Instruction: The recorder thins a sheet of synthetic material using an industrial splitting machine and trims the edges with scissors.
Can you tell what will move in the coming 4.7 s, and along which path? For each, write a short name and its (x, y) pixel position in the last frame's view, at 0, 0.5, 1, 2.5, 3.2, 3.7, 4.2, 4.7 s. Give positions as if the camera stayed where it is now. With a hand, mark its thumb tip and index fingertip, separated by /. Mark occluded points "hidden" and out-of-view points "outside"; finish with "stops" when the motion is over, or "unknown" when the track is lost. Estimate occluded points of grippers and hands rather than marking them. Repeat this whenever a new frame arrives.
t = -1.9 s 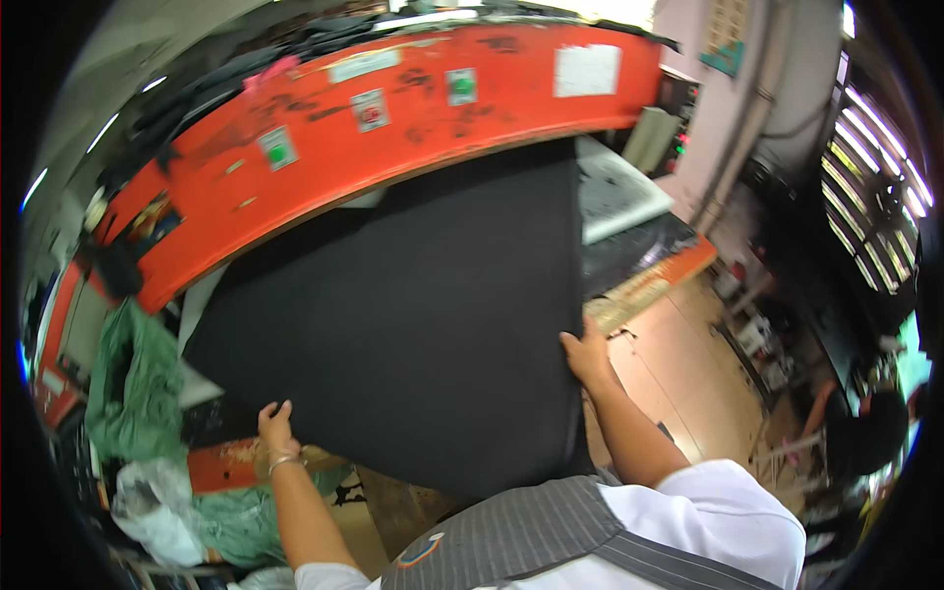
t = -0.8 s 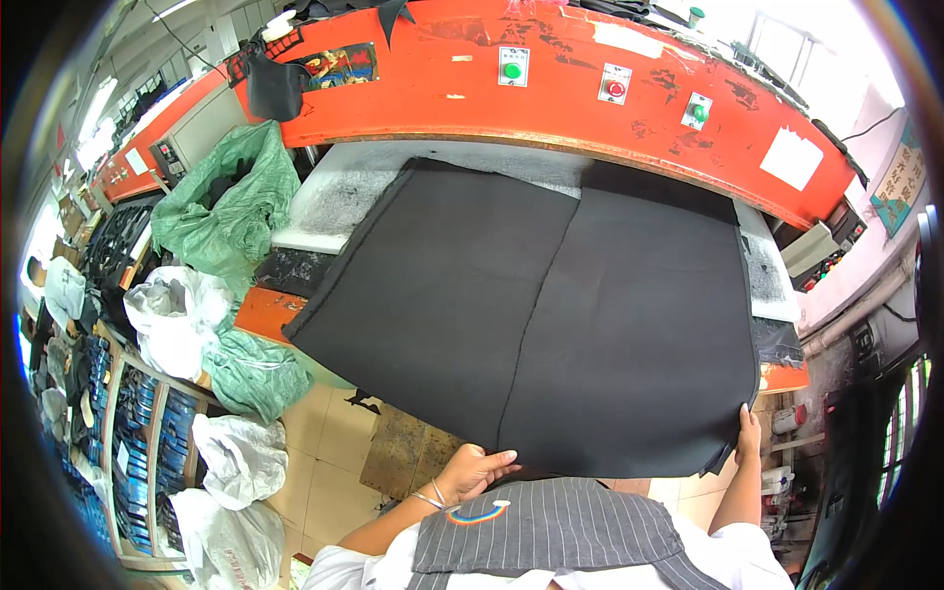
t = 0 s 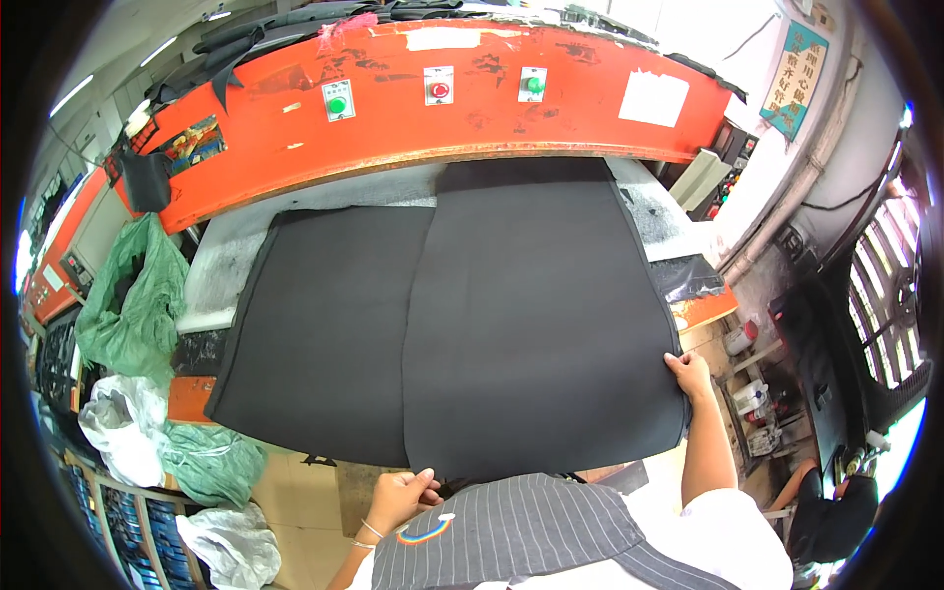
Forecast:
large folded black sheet: (531, 317) (538, 311) (566, 313) (547, 309) (541, 311) (538, 311) (554, 315) (553, 316)
smaller black sheet piece: (322, 327) (322, 321) (357, 313) (323, 318) (323, 329) (328, 323) (338, 321) (337, 317)
left hand: (429, 471)/(434, 484) (416, 429)/(411, 414) (408, 417)/(407, 407) (447, 392)/(442, 352) (448, 380)/(429, 356) (440, 381)/(422, 363) (408, 449)/(415, 438) (397, 419)/(389, 403)
right hand: (667, 357)/(679, 367) (657, 366)/(670, 378) (661, 370)/(678, 360) (690, 358)/(691, 365) (693, 352)/(695, 358) (682, 350)/(680, 354) (672, 364)/(668, 369) (663, 323)/(662, 325)

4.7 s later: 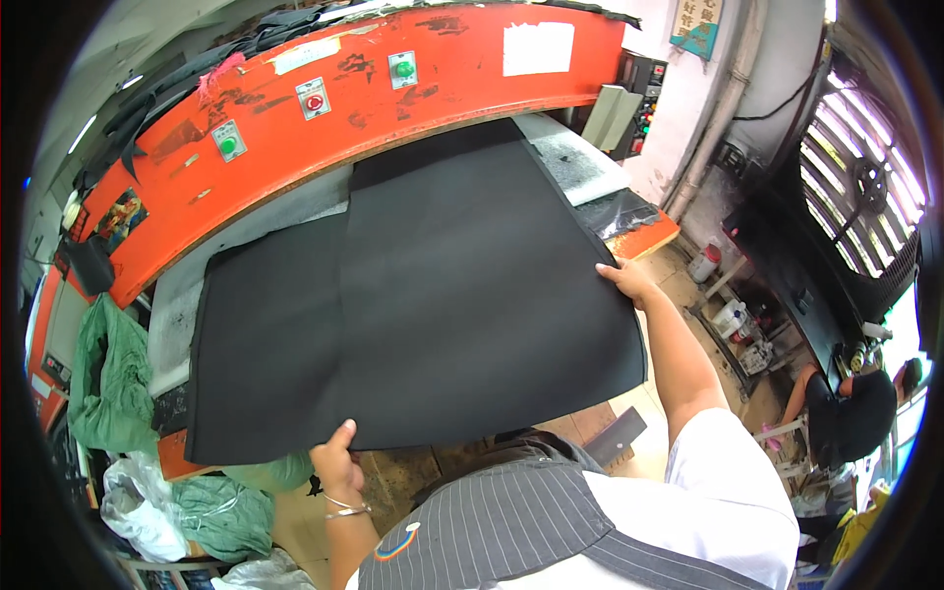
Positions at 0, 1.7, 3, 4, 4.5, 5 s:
large folded black sheet: (472, 288) (451, 233) (445, 195) (438, 200) (432, 206) (440, 214)
smaller black sheet piece: (268, 342) (294, 330) (277, 274) (275, 281) (276, 280) (277, 302)
left hand: (348, 425)/(339, 412) (366, 340)/(371, 335) (347, 279)/(345, 290) (359, 271)/(347, 283) (369, 273)/(352, 288) (380, 301)/(370, 312)
right hand: (598, 267)/(600, 269) (524, 153)/(537, 152) (534, 191)/(546, 187) (530, 185)/(541, 181) (537, 177)/(548, 175) (553, 204)/(561, 198)

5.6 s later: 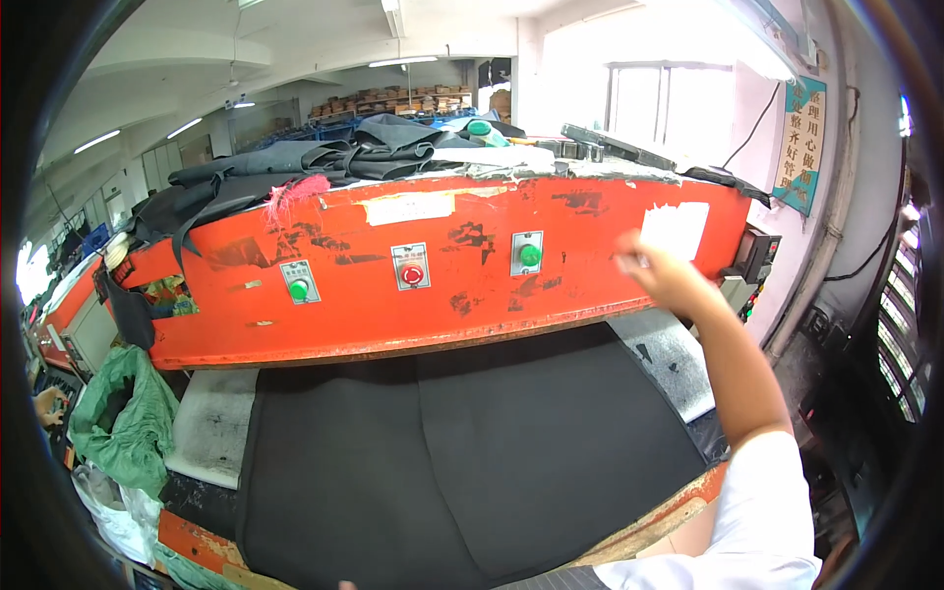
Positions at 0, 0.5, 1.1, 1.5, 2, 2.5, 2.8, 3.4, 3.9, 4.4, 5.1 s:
orange-handled scissors: hidden hidden (597, 50) (457, 487) outside outside outside outside (488, 588) (475, 574) (450, 504)
left hand: (367, 589)/(371, 583) outside outside (363, 553)/(441, 505) outside (463, 589)/(459, 581) (450, 589)/(447, 585) outside (465, 576)/(469, 572) (457, 575)/(459, 572) (443, 582)/(443, 579)
right hand: (620, 263)/(621, 249) (516, 140)/(512, 135) (602, 73)/(607, 69) (530, 543)/(523, 543) outside outside outside outside (490, 583)/outside (475, 564)/outside (447, 479)/(465, 525)

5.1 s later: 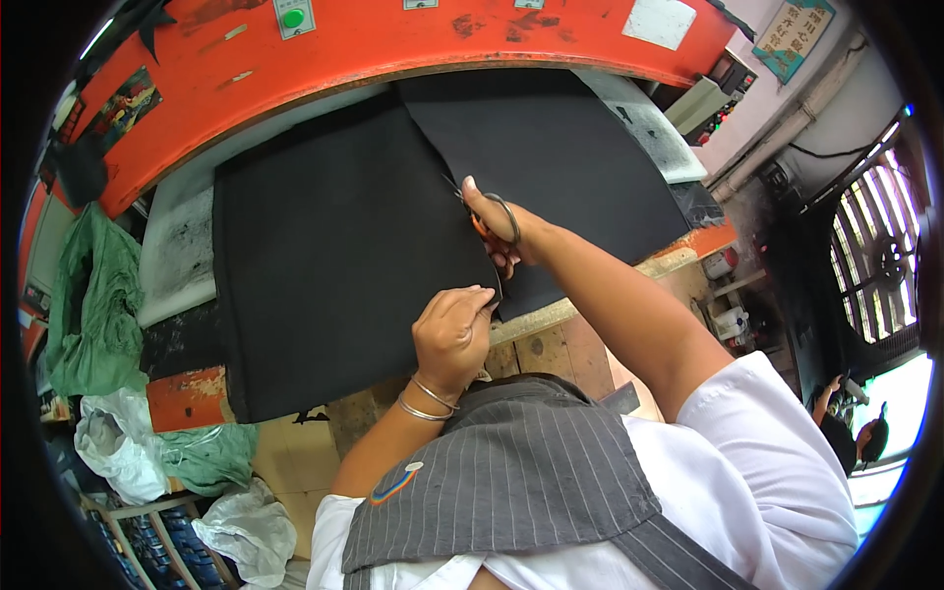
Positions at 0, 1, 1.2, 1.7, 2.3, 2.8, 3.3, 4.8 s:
smaller black sheet piece: (332, 243) (316, 260) (317, 268) (255, 308) (298, 371) (271, 423) (221, 306) hidden
orange-handled scissors: (472, 211) (409, 93) (407, 92) (388, 117) outside outside outside outside
left hand: (484, 302)/(487, 294) (416, 373)/(395, 374) (433, 376)/(412, 379) (204, 488)/(212, 485) (234, 515)/(235, 504) (231, 587)/(227, 580) (237, 378)/(244, 414) unknown
right hand: (469, 178)/(488, 237) (407, 66)/(410, 109) (403, 67)/(407, 107) (383, 130)/(412, 138) outside outside outside outside

